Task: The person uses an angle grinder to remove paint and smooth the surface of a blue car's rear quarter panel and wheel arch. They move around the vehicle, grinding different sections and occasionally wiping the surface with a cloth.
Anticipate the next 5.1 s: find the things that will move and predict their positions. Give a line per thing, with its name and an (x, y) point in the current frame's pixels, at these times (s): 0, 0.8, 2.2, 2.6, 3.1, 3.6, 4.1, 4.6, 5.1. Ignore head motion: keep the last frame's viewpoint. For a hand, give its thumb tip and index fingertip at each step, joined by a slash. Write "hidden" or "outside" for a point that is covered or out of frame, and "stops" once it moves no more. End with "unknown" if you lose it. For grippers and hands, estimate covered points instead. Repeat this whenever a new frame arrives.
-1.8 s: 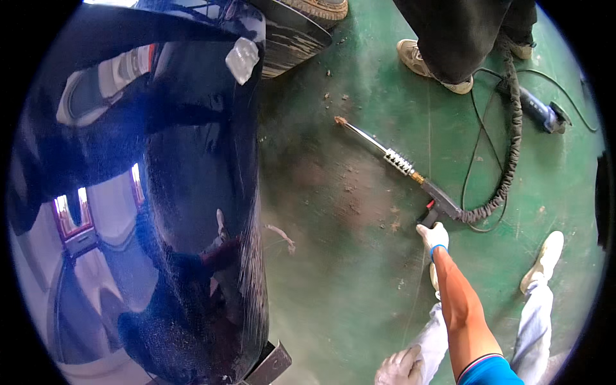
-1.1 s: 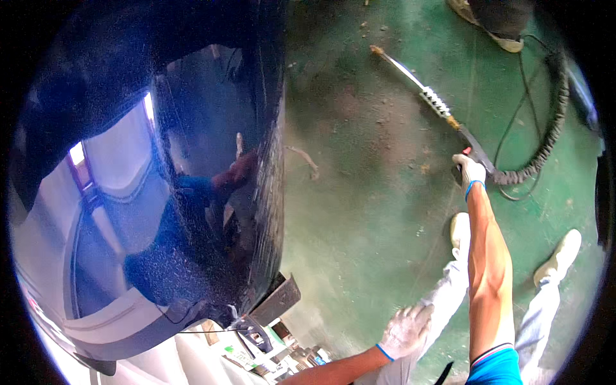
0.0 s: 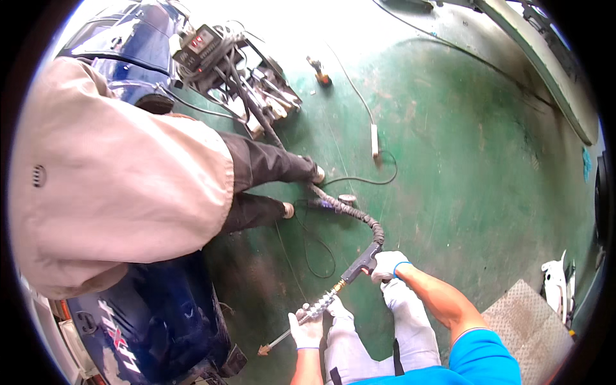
steel slide hammer with copper tip: (302, 320) (316, 262) (229, 71) (174, 79) (208, 95) (206, 116) (298, 102) (297, 76) hidden
black welding gun with red trigger and sleeved cable: (362, 263) (369, 199) (370, 46) outside (116, 22) (155, 65) hidden hidden hidden
left hand: (286, 315)/(299, 314) (295, 255)/(310, 249) (200, 19)/(218, 12) (150, 38)/(163, 37) (175, 77)/(183, 75) (186, 103)/(195, 97) (289, 109)/(297, 119) (420, 145)/(425, 147) (452, 97)/(457, 102)
right hand: (375, 279)/(381, 273) (378, 190)/(380, 183) (384, 37)/(390, 37) outside (125, 15)/(130, 17) (181, 82)/(182, 89) (308, 67)/(307, 69) (293, 92)/(295, 93) (324, 83)/(324, 85)

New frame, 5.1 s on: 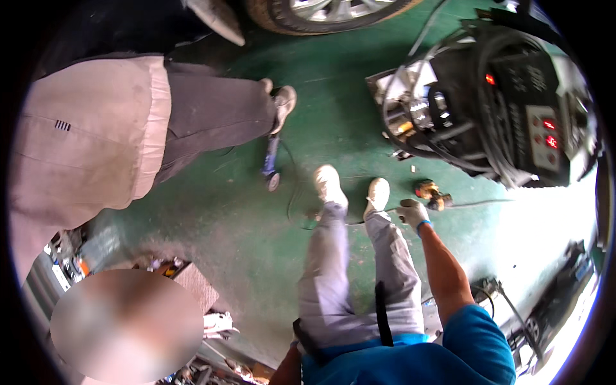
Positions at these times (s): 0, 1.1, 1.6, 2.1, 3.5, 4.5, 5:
blue angle grinder: (271, 161) (277, 156) (283, 156) (258, 258) (79, 186) (64, 175) (58, 171)
left hand: (313, 321)/(313, 319) (275, 289)/(269, 284) (275, 285)/(270, 280) (283, 279)/(280, 277) (96, 224)/(98, 206) (79, 202)/(83, 183) (76, 196)/(78, 182)
right hand: (397, 209)/(399, 204) (278, 154)/(273, 151) (286, 159)/(280, 156) (251, 268)/(260, 257) (67, 191)/(73, 178) (52, 186)/(60, 164) (47, 179)/(51, 168)

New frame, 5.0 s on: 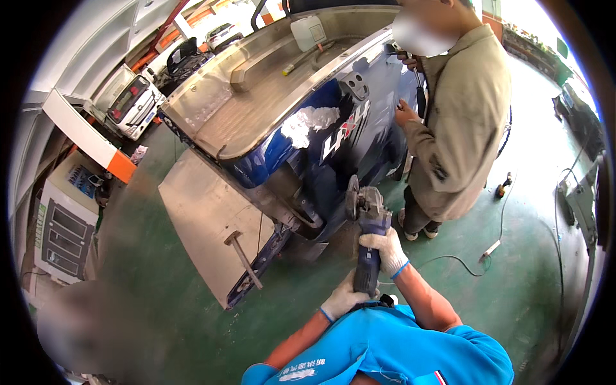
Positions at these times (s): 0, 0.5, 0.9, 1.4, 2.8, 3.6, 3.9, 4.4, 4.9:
blue angle grinder: (370, 239) (360, 219) (353, 199) (340, 181) (338, 180) (330, 155) (329, 154) (339, 144) (339, 147)
left hand: (371, 294)/(372, 275) (369, 281)/(371, 256) (347, 216)/(347, 203) (347, 189)/(347, 180) (345, 186)/(344, 177) (340, 158)/(340, 154) (338, 160)/(337, 153) (347, 151)/(346, 145) (349, 151)/(348, 145)
right hand: (363, 241)/(362, 232) (351, 227)/(355, 217) (340, 210)/(349, 192) (334, 186)/(346, 173) (332, 185)/(346, 174) (329, 165)/(342, 148) (329, 168)/(343, 148) (336, 156)/(347, 141) (338, 155)/(345, 139)

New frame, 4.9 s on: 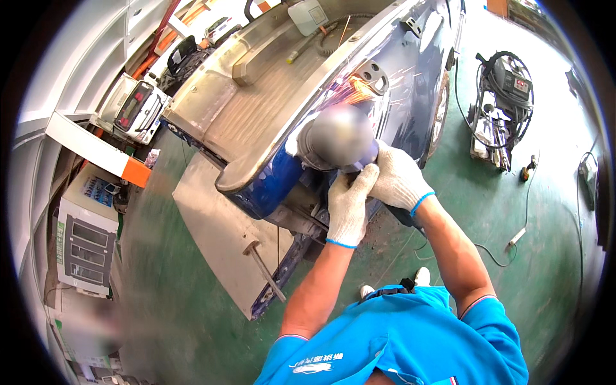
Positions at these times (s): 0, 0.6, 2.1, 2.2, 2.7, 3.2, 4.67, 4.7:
blue angle grinder: (358, 159) (354, 165) (358, 171) (357, 174) (364, 167) (369, 153) (351, 185) (347, 188)
left hand: (370, 166)/(368, 154) (371, 170)/(362, 159) (369, 180)/(362, 167) (370, 178)/(363, 167) (376, 173)/(371, 164) (382, 161)/(378, 153) (366, 183)/(360, 170) (364, 187)/(358, 174)
right hand: (357, 170)/(364, 147) (356, 173)/(355, 152) (354, 183)/(365, 165) (356, 182)/(363, 165) (360, 174)/(371, 161) (365, 163)/(377, 150) (350, 186)/(357, 164) (347, 191)/(353, 168)

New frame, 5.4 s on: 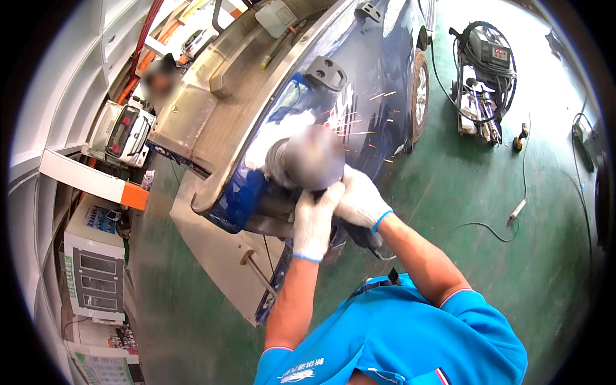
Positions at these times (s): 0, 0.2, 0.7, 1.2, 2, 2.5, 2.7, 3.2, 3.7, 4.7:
blue angle grinder: (327, 183) (329, 181) (331, 166) (344, 159) (340, 170) (335, 186) (330, 189) (327, 202) (390, 190) (458, 203)
left hand: (338, 183)/(333, 174) (340, 185)/(331, 176) (345, 173)/(336, 165) (358, 165)/(353, 158) (356, 171)/(350, 165) (355, 188)/(346, 180) (351, 198)/(340, 187) (345, 209)/(332, 194) (291, 211)/(270, 184) (309, 128)/(294, 88)
right hand: (321, 187)/(324, 170) (322, 191)/(323, 172) (327, 176)/(327, 160) (341, 169)/(350, 155) (337, 180)/(343, 157) (334, 196)/(334, 172) (331, 203)/(336, 180) (326, 212)/(328, 189) (387, 209)/(397, 193) (449, 208)/(453, 203)

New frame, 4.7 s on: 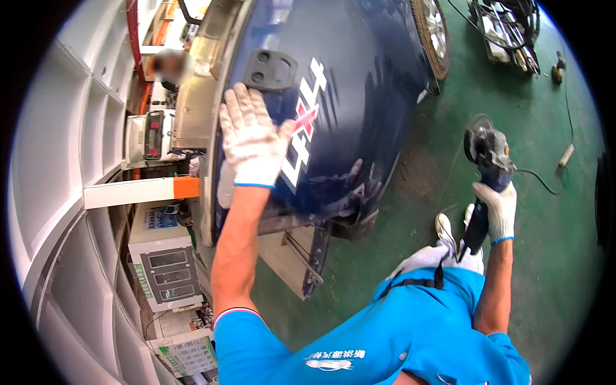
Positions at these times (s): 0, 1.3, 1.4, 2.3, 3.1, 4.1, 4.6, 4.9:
blue angle grinder: (492, 178) (453, 153) (443, 150) (435, 141) (435, 144) (466, 169) (506, 171) (538, 183)
left hand: (288, 124)/(252, 91) (447, 157)/(445, 162) (442, 150)/(441, 156) (438, 139)/(437, 139) (438, 141)/(437, 142) (423, 222)/(413, 219) (410, 237)/(401, 229) (451, 206)/(442, 189)
right hand: (480, 187)/(487, 177) (446, 152)/(447, 154) (439, 148)/(439, 150) (432, 140)/(431, 140) (432, 144)/(430, 143) (462, 167)/(462, 167) (506, 167)/(500, 169) (551, 178)/(541, 169)

